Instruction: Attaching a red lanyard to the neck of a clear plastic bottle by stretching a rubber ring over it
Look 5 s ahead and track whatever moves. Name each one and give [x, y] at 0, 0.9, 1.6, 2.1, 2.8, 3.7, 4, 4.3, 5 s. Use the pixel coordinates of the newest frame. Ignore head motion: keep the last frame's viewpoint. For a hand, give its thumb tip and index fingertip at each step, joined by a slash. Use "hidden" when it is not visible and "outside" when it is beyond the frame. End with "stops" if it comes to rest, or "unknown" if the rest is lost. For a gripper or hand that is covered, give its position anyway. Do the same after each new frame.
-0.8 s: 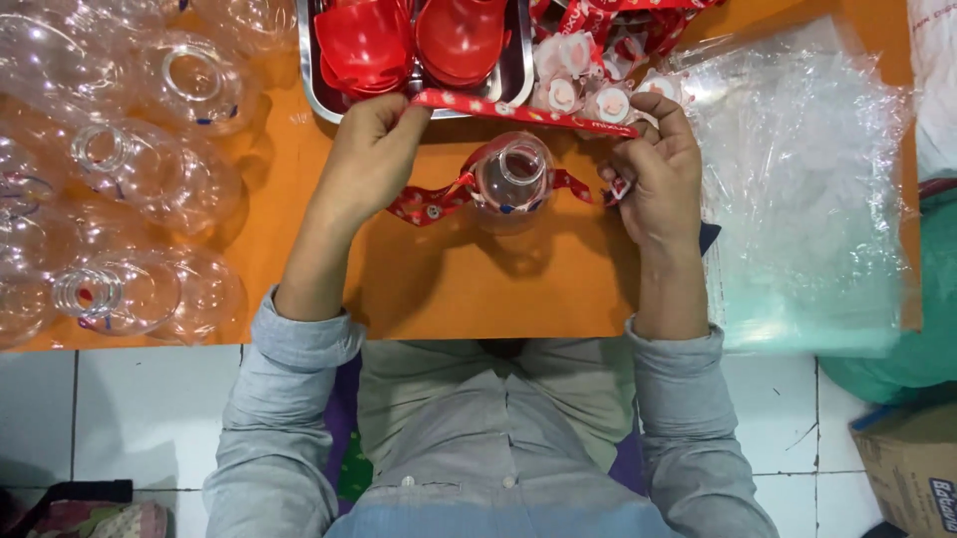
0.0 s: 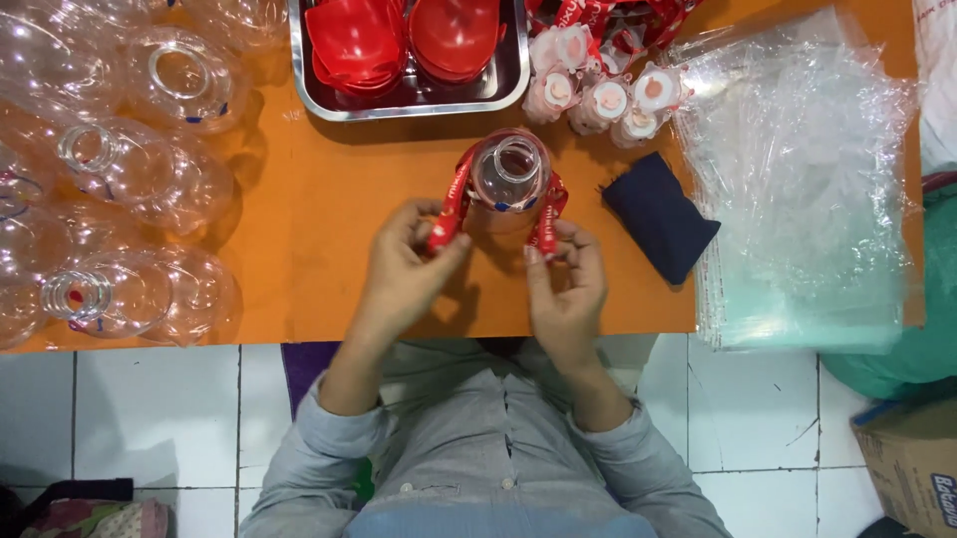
red printed lanyard: [453, 209] [489, 225] [495, 219] [498, 216] [505, 200] [504, 189] stops
clear plastic bottle: [510, 176] [510, 176] [511, 165] [514, 162] [515, 148] [514, 143] stops
left hand: [465, 239]/[452, 212] [500, 249]/[500, 232] [497, 242]/[484, 226] [500, 234]/[481, 226] [487, 222]/[469, 190] [493, 214]/[465, 181] [483, 213]/[454, 169] [479, 233]/[448, 128] [494, 211]/[466, 126]
right hand: [533, 248]/[556, 220] [510, 225]/[522, 219] [504, 245]/[538, 214] [503, 239]/[510, 232] [524, 214]/[548, 196] [503, 201]/[556, 149] [505, 201]/[561, 148] [496, 214]/[574, 147] [506, 207]/[560, 144]

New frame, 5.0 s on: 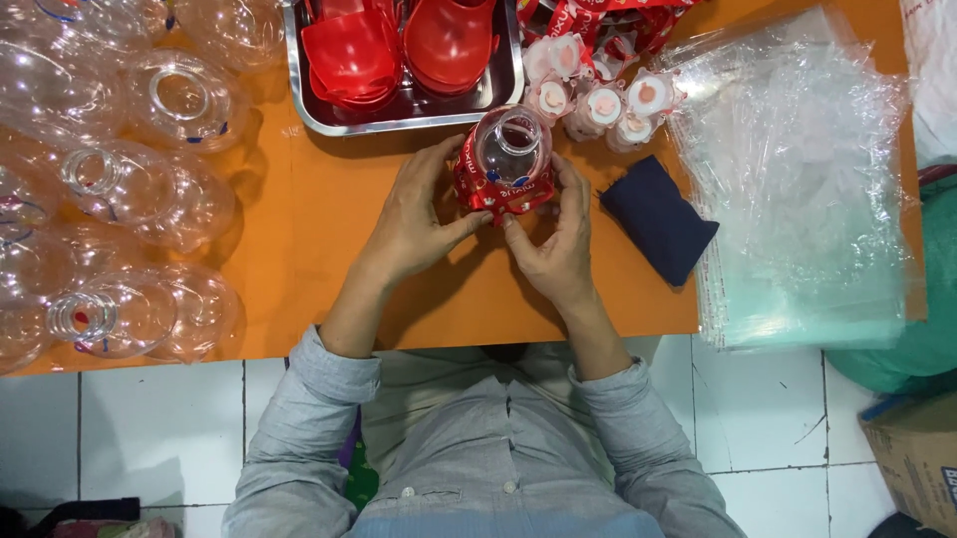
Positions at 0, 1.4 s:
red printed lanyard: [501, 197] [556, 210]
clear plastic bottle: [510, 152] [567, 161]
left hand: [493, 222]/[463, 139] [669, 293]/[690, 268]
right hand: [505, 217]/[555, 154] [736, 231]/[793, 211]

